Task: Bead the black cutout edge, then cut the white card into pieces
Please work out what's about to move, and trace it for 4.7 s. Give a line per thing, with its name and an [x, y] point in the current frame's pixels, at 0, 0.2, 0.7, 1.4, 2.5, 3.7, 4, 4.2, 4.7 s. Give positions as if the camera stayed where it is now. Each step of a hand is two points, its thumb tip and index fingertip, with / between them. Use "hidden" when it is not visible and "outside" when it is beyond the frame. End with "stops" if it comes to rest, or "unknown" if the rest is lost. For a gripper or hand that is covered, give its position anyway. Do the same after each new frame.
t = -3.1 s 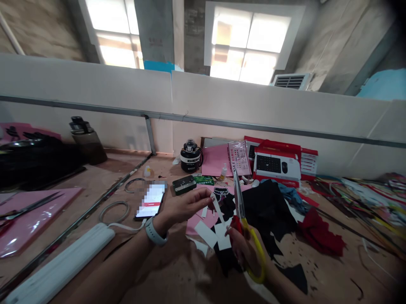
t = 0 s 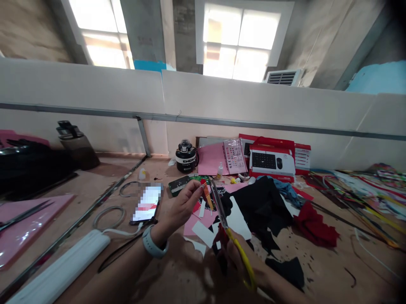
right hand: [227, 239]/[219, 247] [225, 242]/[218, 248] [224, 240]/[222, 250] [223, 236]/[225, 252] [218, 247]/[215, 235] [220, 237]/[223, 251] stops

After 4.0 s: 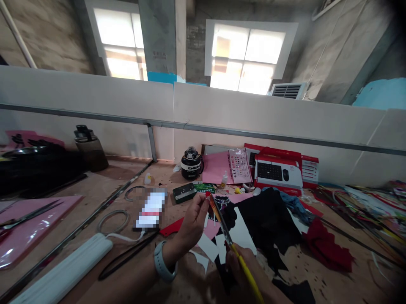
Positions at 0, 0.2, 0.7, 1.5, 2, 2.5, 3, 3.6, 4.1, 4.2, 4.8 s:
scissors with red and yellow handles: [231, 245] [231, 245] [230, 244] [243, 233] [250, 229] [254, 224] [254, 224] [266, 215] [264, 216] [263, 216] [255, 219]
narrow white and orange card strip: [213, 207] [212, 207] [212, 206] [218, 208] [230, 219] [230, 219] [232, 222] [243, 227] [242, 236] [241, 236] [239, 242]
left hand: [209, 200]/[210, 206] [209, 199]/[210, 206] [209, 200]/[210, 206] [215, 202]/[216, 207] [227, 217]/[228, 218] [225, 216]/[225, 225] [225, 213]/[228, 220] [239, 238]/[240, 232] [244, 251]/[241, 247] [242, 249]/[241, 246] [238, 256]/[240, 252]
right hand: [225, 251]/[229, 267] [226, 250]/[228, 266] [225, 252]/[228, 265] [233, 233]/[227, 247] [234, 230]/[232, 238] [240, 222]/[238, 233] [239, 223]/[238, 234] [249, 215]/[250, 218] [251, 214]/[246, 222] [250, 215]/[246, 225] [242, 221]/[244, 230]

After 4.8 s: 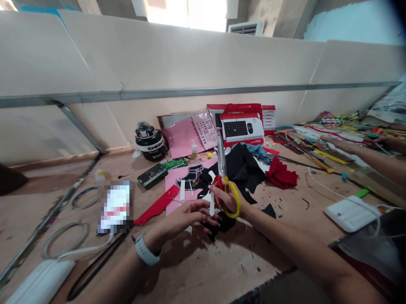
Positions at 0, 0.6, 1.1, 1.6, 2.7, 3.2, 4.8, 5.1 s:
scissors with red and yellow handles: [223, 179] [225, 180] [222, 189] [196, 201] [217, 204] [216, 202] [209, 163] [190, 187]
narrow white and orange card strip: [212, 204] [201, 210] [201, 189] hidden hidden hidden hidden [152, 223]
wider white and orange card strip: [183, 190] [183, 190] [183, 190] [183, 190] [183, 190] hidden [181, 171] [152, 161]
left hand: [211, 217]/[214, 212] [208, 203]/[205, 205] [196, 188]/[197, 194] unknown
right hand: [211, 186]/[215, 192] [211, 186]/[216, 194] [208, 194]/[213, 203] [197, 209]/[203, 208] [214, 213]/[217, 210] [213, 211]/[217, 209] [193, 174]/[201, 176] [186, 198]/[188, 205]

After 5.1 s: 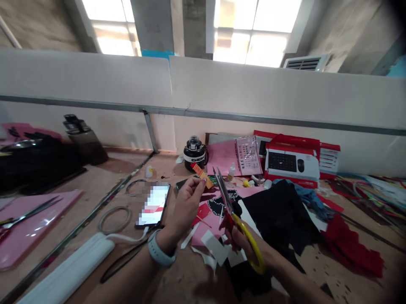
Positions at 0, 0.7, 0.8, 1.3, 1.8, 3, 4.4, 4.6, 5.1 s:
scissors with red and yellow handles: [232, 217] [226, 227] [227, 226] [227, 228] [227, 228] [251, 218] [229, 227] stops
wider white and orange card strip: [202, 176] [195, 174] [196, 175] [196, 176] [196, 176] [229, 201] [195, 178] stops
left hand: [207, 181]/[207, 186] [202, 180]/[200, 185] [202, 181]/[201, 186] [202, 183]/[203, 188] [202, 184]/[202, 189] [231, 213]/[235, 213] [201, 178]/[205, 184] [203, 178]/[204, 185] [202, 179]/[203, 187]
right hand: [230, 230]/[224, 235] [224, 234]/[223, 245] [224, 233]/[224, 246] [222, 232]/[226, 245] [221, 233]/[225, 245] [241, 212]/[241, 223] [222, 234]/[225, 241] stops

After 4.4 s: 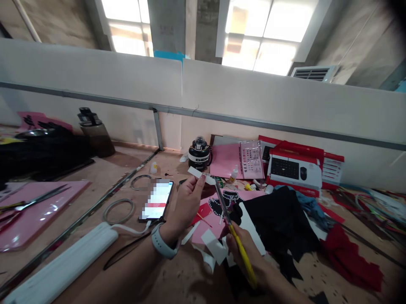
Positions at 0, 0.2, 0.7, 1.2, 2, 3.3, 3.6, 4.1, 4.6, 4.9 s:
wider white and orange card strip: [202, 176] [201, 176] [200, 176] [201, 176] [200, 178] [202, 173] [209, 179] stops
left hand: [208, 176]/[211, 182] [209, 176]/[209, 183] [208, 177]/[208, 185] [208, 176]/[209, 185] [208, 177]/[209, 185] [204, 175]/[205, 183] [210, 181]/[213, 189] [212, 182]/[213, 191] stops

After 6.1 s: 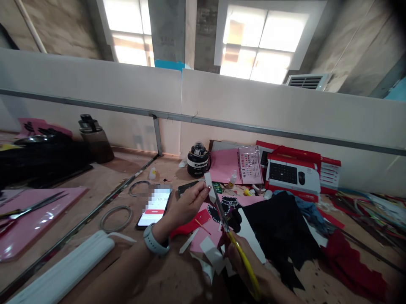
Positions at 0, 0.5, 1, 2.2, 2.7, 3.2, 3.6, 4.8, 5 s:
scissors with red and yellow handles: [228, 231] [229, 233] [228, 234] [230, 233] [231, 233] [237, 224] [246, 222] [233, 230] [231, 232]
wider white and orange card strip: [210, 187] [210, 188] hidden hidden hidden [219, 204] [230, 227] [210, 186] [207, 185]
right hand: [230, 241]/[226, 254] [229, 239]/[225, 254] [227, 238]/[223, 256] [224, 235]/[222, 249] [226, 234]/[223, 249] [230, 226]/[230, 237] [233, 225]/[237, 235] unknown

